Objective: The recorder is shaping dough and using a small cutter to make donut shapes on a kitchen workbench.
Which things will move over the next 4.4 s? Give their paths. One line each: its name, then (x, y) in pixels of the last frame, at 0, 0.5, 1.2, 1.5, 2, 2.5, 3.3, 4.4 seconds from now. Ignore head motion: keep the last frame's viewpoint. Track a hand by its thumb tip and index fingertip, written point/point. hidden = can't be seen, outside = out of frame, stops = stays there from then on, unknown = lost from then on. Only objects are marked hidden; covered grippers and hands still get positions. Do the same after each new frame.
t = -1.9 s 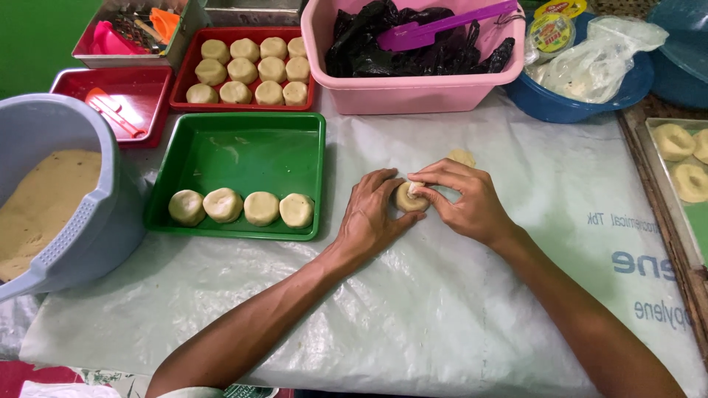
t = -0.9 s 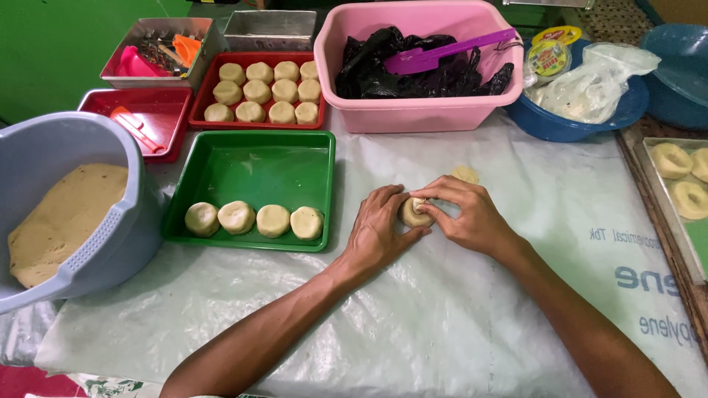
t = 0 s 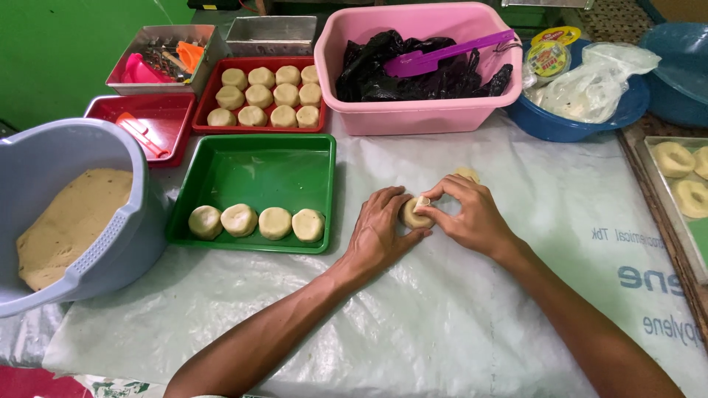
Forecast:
pale dough ring: (416, 213) (416, 214) (416, 215) (416, 215) (418, 214) (420, 214) (418, 214) (451, 189)
small white tube cutter: (423, 205) (422, 207) (422, 207) (423, 208) (451, 193) (455, 213) hidden (440, 228)
left hand: (426, 236)/(411, 200) (426, 238)/(411, 200) (427, 237)/(412, 201) (426, 237)/(411, 201) (428, 237)/(415, 205) (428, 235)/(420, 215) (417, 217)/(401, 207) (436, 200)/(417, 173)
right hand: (418, 211)/(425, 200) (420, 213)/(419, 203) (419, 213)/(427, 203) (420, 213)/(414, 203) (449, 189)/(448, 176) (449, 201)/(446, 196) (424, 212)/(423, 200) (460, 183)/(458, 168)

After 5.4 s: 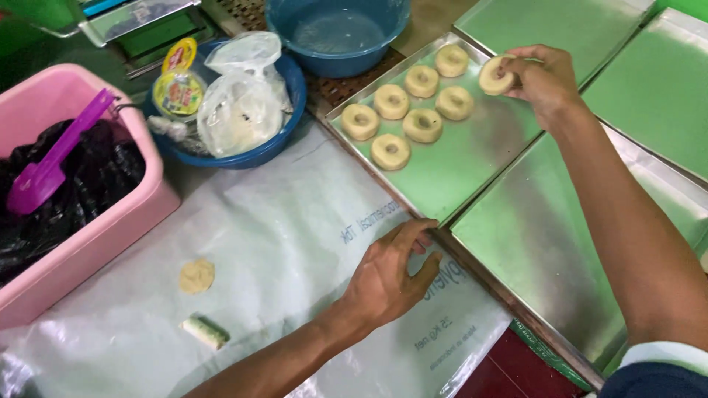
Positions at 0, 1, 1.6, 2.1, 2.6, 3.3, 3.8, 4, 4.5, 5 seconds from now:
pale dough ring: (497, 75) (481, 86) (475, 85) (475, 85) hidden hidden hidden hidden hidden hidden
left hand: (432, 263)/(433, 224) (434, 265)/(434, 226) (438, 278)/(435, 237) (406, 357)/(407, 291) outside outside outside outside outside/(29, 379) outside
right hand: (505, 64)/(507, 55) (488, 76)/(485, 70) (507, 90)/(492, 76) (492, 61)/(486, 46) (355, 99)/(343, 90) outside outside outside outside outside

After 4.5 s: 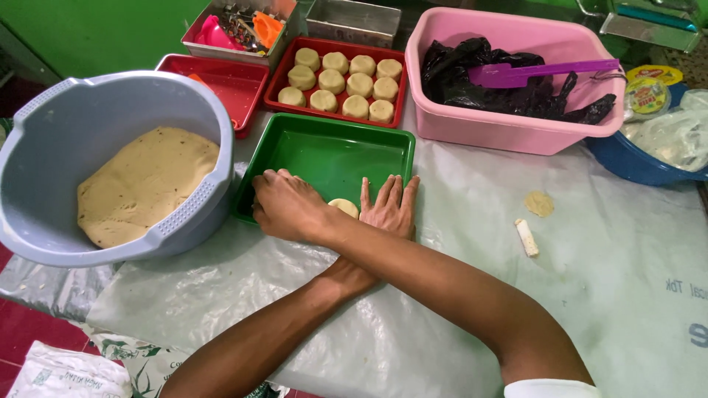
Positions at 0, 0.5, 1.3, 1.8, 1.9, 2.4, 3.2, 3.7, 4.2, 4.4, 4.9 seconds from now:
small white tube cutter: (527, 237) (527, 237) (527, 237) (527, 237) (527, 237) hidden hidden hidden (529, 229) (527, 229) (516, 211)
round pale dough piece: hidden hidden (266, 211) (268, 198) (268, 181) (485, 193) (487, 228) (479, 223) (484, 237) (485, 239) (483, 232)
left hand: (404, 218)/(416, 180) (399, 215)/(414, 176) (398, 212)/(413, 179) (402, 205)/(416, 180) (406, 210)/(417, 182) (428, 215)/(435, 176) (494, 227)/(480, 199) (495, 240)/(473, 193) (483, 255)/(501, 221) (486, 260)/(500, 222) (499, 252)/(485, 216)
right hand: (261, 211)/(265, 196) (261, 218)/(265, 206) (272, 221)/(274, 209) (271, 206)/(266, 194) (268, 190)/(265, 170) (497, 184)/(487, 166) (479, 245)/(488, 201) (481, 251)/(497, 198) (517, 234)/(530, 216) (522, 232)/(530, 216) (523, 211)/(528, 190)

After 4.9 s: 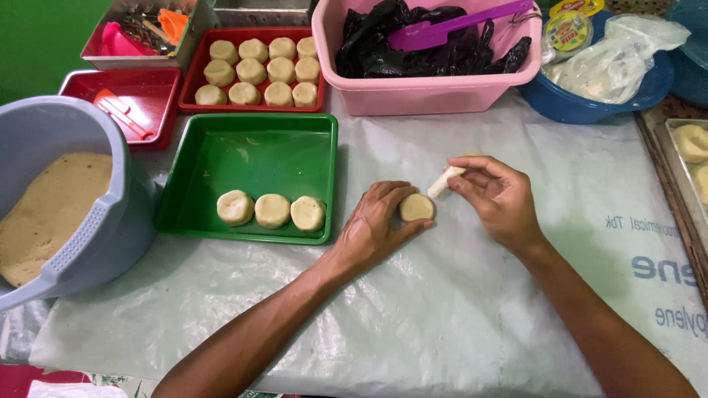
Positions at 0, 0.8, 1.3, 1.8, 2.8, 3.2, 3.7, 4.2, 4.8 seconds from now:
small white tube cutter: (445, 181) (422, 197) (420, 201) stops
right hand: (449, 182)/(451, 158) (423, 200)/(419, 180) (420, 205)/(416, 191) (418, 207)/(412, 195) (420, 209)/(413, 199) (415, 210)/(422, 197) (416, 211)/(414, 196) stops

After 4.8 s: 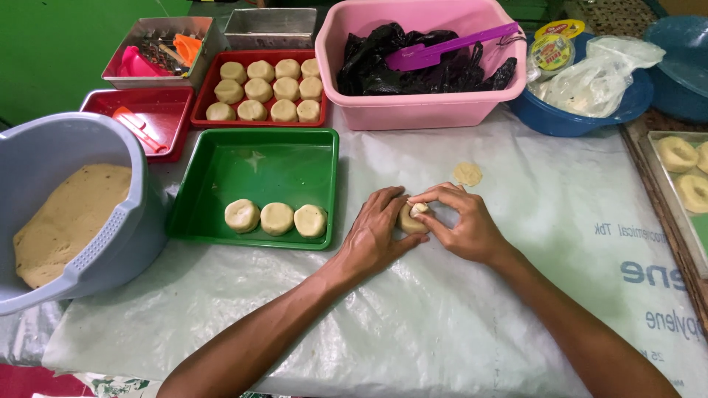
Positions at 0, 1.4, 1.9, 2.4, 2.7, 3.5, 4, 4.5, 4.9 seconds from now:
small white tube cutter: (418, 209) (417, 208) (453, 188) (449, 197) (428, 218) (429, 221) (431, 230) (427, 228) (424, 222)
left hand: (422, 242)/(409, 200) (422, 242)/(409, 200) (429, 241)/(413, 216) (429, 238)/(417, 213) (438, 238)/(425, 216) (431, 229)/(424, 219) (435, 237)/(426, 226) (431, 233)/(421, 223) (430, 228)/(421, 219)
right hand: (414, 217)/(413, 205) (413, 217)/(417, 204) (448, 187)/(449, 167) (450, 187)/(446, 177) (433, 213)/(430, 200) (441, 220)/(432, 208) (450, 229)/(435, 223) (446, 225)/(429, 220) (447, 218)/(431, 213)

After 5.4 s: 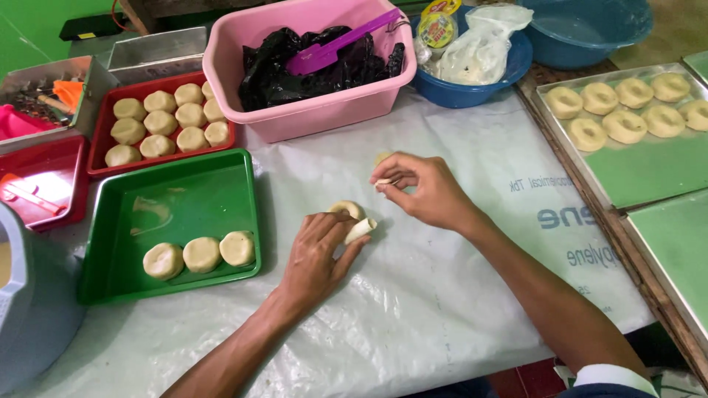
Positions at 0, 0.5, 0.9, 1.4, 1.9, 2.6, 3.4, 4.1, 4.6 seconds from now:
small white tube cutter: (360, 230) (373, 248) stops
tiny dough plug: (383, 181) (400, 157) (391, 159) hidden hidden hidden hidden hidden hidden
left hand: (369, 238)/(360, 230) (379, 256)/(372, 245) stops
right hand: (383, 190)/(374, 174) (402, 162)/(408, 151) (394, 166)/(393, 163) (393, 168)/(390, 163) (409, 172)/(378, 156) (398, 176)/(378, 163) (394, 179)/(391, 166) (392, 185)/(394, 170) (392, 184)/(389, 160)

